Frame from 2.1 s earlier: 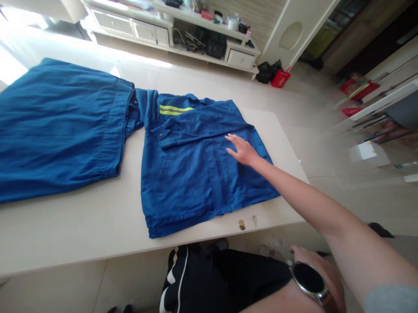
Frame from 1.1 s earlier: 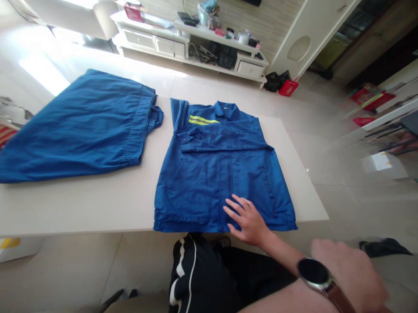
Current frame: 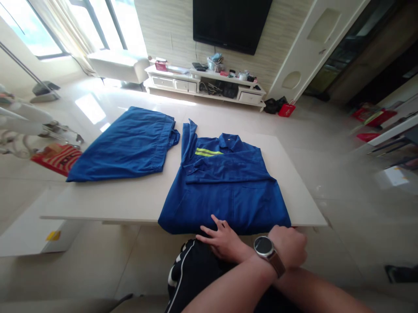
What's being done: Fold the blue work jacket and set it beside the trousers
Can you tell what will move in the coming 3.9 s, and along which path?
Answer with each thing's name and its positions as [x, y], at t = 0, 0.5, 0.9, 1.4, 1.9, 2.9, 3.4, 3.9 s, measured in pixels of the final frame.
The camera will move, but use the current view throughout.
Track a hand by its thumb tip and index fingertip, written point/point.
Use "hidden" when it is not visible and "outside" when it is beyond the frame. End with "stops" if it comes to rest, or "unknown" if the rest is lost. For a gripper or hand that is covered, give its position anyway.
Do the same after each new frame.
blue work jacket: [225, 183] [231, 184] [244, 184] [239, 186] [243, 186] [240, 188] [243, 187] [247, 186]
left hand: [303, 248]/[298, 251] [290, 237]/[286, 239] [252, 189]/[251, 182] [195, 156]/[194, 154] unknown
right hand: [211, 245]/[197, 233] [217, 219]/[213, 211] [220, 219]/[217, 216] [227, 213]/[224, 214] [227, 217]/[223, 217] [222, 219]/[217, 217] stops

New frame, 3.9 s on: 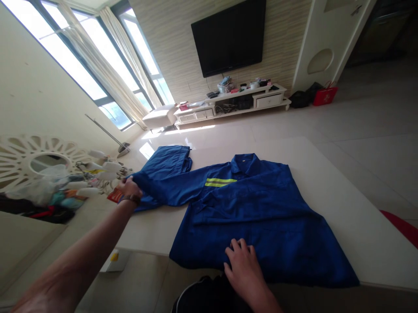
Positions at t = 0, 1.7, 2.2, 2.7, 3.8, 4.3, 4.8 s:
blue work jacket: [256, 216] [248, 216] [234, 248] outside [226, 212] [229, 236] [236, 242]
left hand: [136, 172]/[133, 174] [181, 286]/[180, 268] [155, 252]/[163, 236] outside/[86, 288] [177, 221]/[174, 217] [166, 243]/[164, 245] unknown
right hand: [228, 261]/[224, 256] [338, 289]/[343, 286] [375, 306]/[352, 271] unknown

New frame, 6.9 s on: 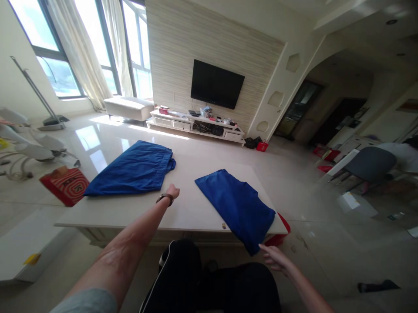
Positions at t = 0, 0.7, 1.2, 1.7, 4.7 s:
blue work jacket: [238, 205] [240, 193] [245, 191] [248, 180] hidden
blue work jacket: [134, 170] [134, 170] [134, 170] [134, 170] [216, 231]
left hand: [180, 189]/[177, 188] [160, 204]/[159, 197] [161, 203]/[159, 197] [161, 202]/[159, 197] [222, 111]/[216, 118]
right hand: [261, 240]/[265, 241] [229, 199]/[229, 194] [234, 210]/[235, 203] [239, 194]/[241, 190] unknown

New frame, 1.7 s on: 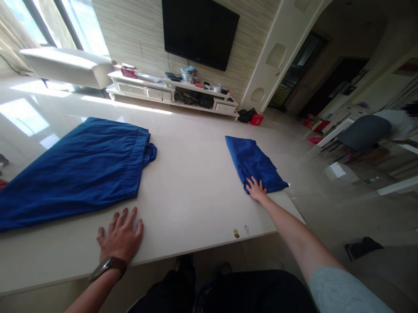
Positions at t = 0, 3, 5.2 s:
blue work jacket: [82, 172] outside hidden

